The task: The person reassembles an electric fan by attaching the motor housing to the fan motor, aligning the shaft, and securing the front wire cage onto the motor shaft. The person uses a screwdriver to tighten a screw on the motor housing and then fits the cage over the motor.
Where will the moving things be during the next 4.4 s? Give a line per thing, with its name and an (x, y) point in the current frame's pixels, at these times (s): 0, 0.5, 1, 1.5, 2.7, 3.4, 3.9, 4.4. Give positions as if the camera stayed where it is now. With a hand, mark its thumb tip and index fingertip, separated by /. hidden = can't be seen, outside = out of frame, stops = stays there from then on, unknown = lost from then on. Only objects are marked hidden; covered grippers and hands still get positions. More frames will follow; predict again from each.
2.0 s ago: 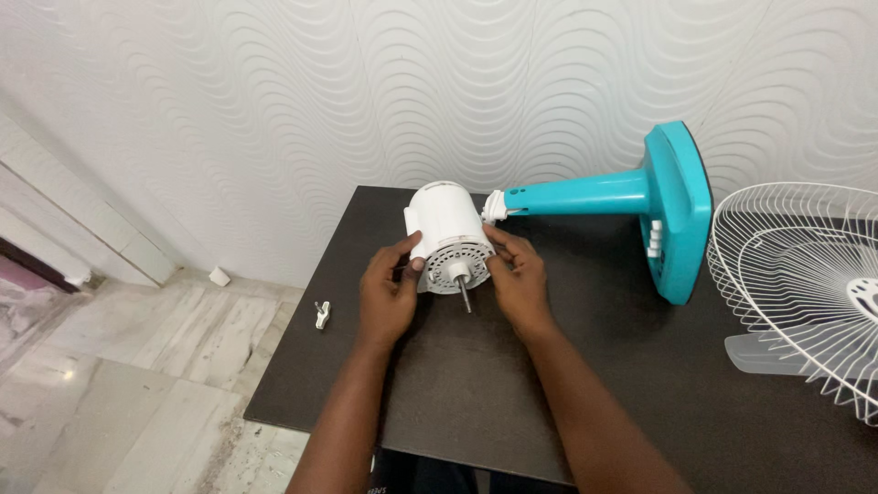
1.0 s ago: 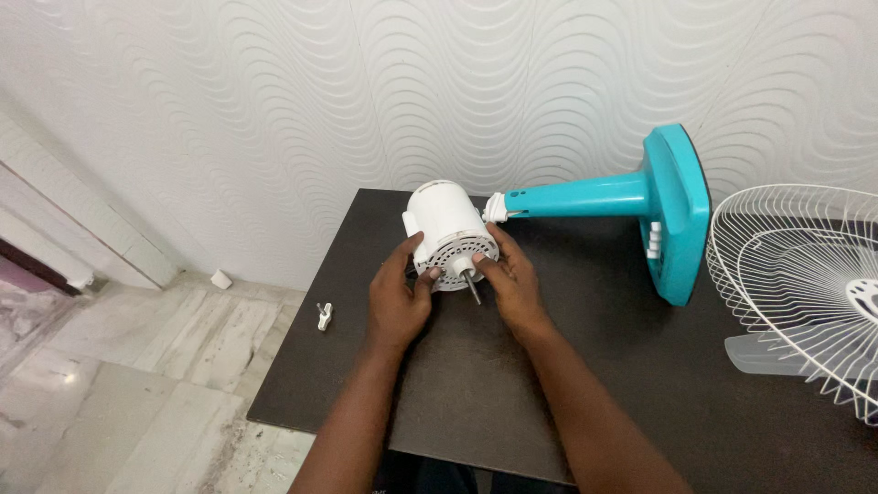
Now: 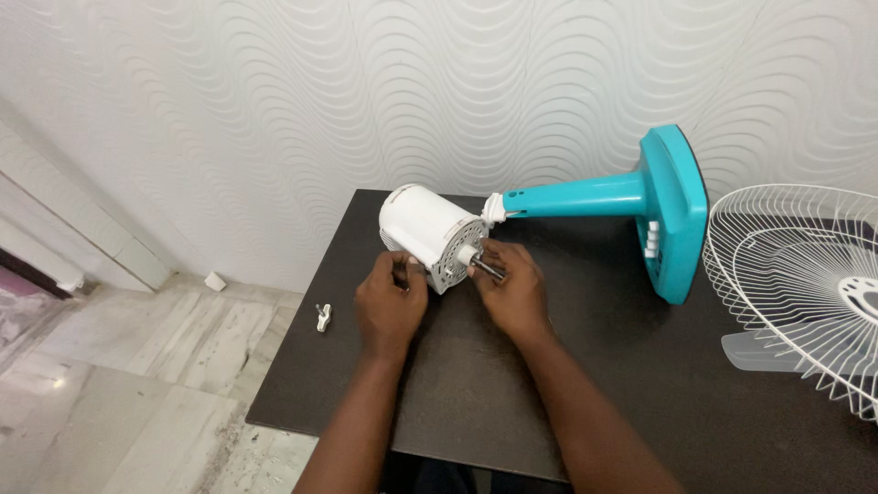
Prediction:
white fan motor housing: (431, 236) (427, 238) (427, 239) (455, 240) (438, 239) (441, 237) (453, 245) (453, 245)
left hand: (416, 260)/(410, 263) (438, 268)/(428, 277) (463, 273)/(402, 226) (459, 270)/(404, 220) (460, 269)/(401, 230) (470, 275)/(386, 227) (485, 276)/(407, 228) (640, 329)/(651, 294)
right hand: (469, 270)/(483, 240) (491, 261)/(490, 244) (486, 260)/(489, 251) (507, 230)/(514, 219) (435, 264)/(460, 215) (480, 267)/(504, 224) (602, 293)/(618, 270) (792, 341)/(832, 326)

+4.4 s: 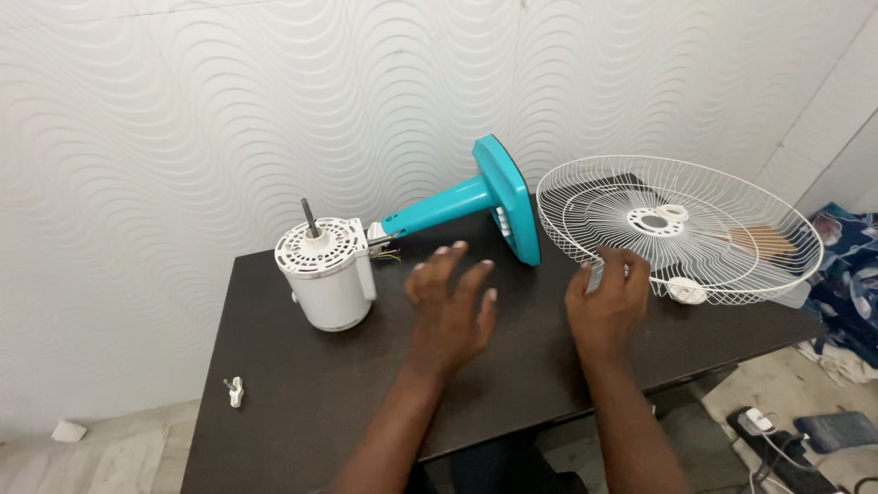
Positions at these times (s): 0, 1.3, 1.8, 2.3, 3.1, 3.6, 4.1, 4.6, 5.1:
white wire fan cage: (667, 226) (650, 189) (613, 160) (547, 154) (352, 195) (303, 223) (296, 236) (303, 252) (311, 257)
white plastic locking ring nut: (672, 211) (656, 171) (609, 139) (541, 126) (351, 155) (304, 189) (295, 200) (303, 215) (313, 219)
left hand: (490, 295)/(484, 264) (536, 309)/(544, 292) (528, 310)/(537, 297) (415, 260)/(432, 224) (248, 275)/(268, 256) (210, 312)/(220, 297) (204, 322)/(208, 305) (214, 326)/(214, 311) (219, 331)/(220, 313)
right hand: (587, 267)/(602, 248) (611, 266)/(626, 262) (613, 248)/(638, 234) (585, 250)/(597, 233) (427, 281)/(449, 251) (389, 304)/(403, 272) (382, 310)/(395, 277) (379, 314)/(396, 283) (392, 322)/(402, 278)

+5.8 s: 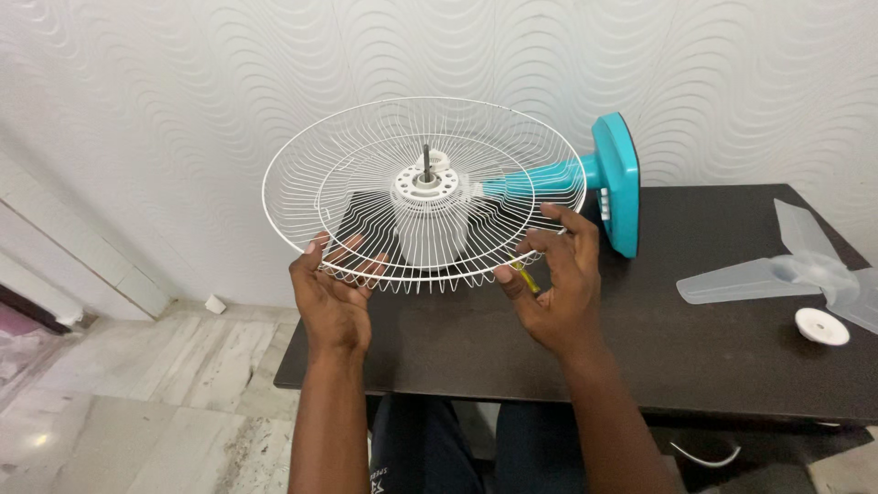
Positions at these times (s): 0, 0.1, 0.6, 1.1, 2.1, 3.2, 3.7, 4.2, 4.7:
left hand: (311, 246)/(331, 231) (307, 248)/(331, 231) (304, 249)/(330, 236) (307, 253)/(332, 236) (308, 256)/(333, 240) (341, 175)/(304, 148) (425, 205)/(399, 168) (424, 220)/(399, 168) (424, 220)/(404, 164)
right hand: (498, 269)/(524, 237) (493, 271)/(520, 244) (510, 258)/(528, 238) (541, 241)/(552, 220) (544, 231)/(552, 218) (535, 206)/(544, 204) (491, 223)/(504, 188) (454, 204)/(448, 152) (447, 185)/(438, 149)

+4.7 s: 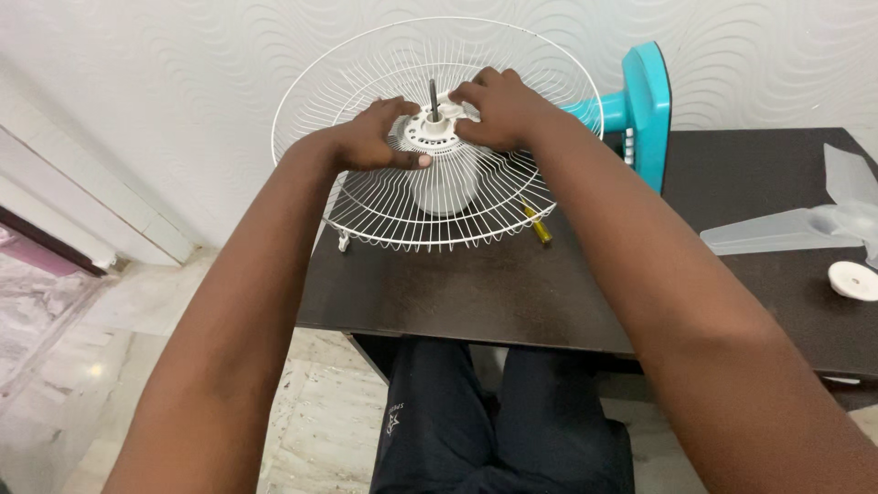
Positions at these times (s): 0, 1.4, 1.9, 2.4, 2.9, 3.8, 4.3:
white plastic locking ring nut: (450, 104) (438, 111) (436, 114) (439, 117) (434, 113) stops
right hand: (457, 132)/(450, 92) (441, 135)/(447, 107) (448, 139)/(449, 112) (438, 135)/(448, 110) (438, 138)/(441, 106) (440, 145)/(455, 116) (453, 143)/(443, 110)

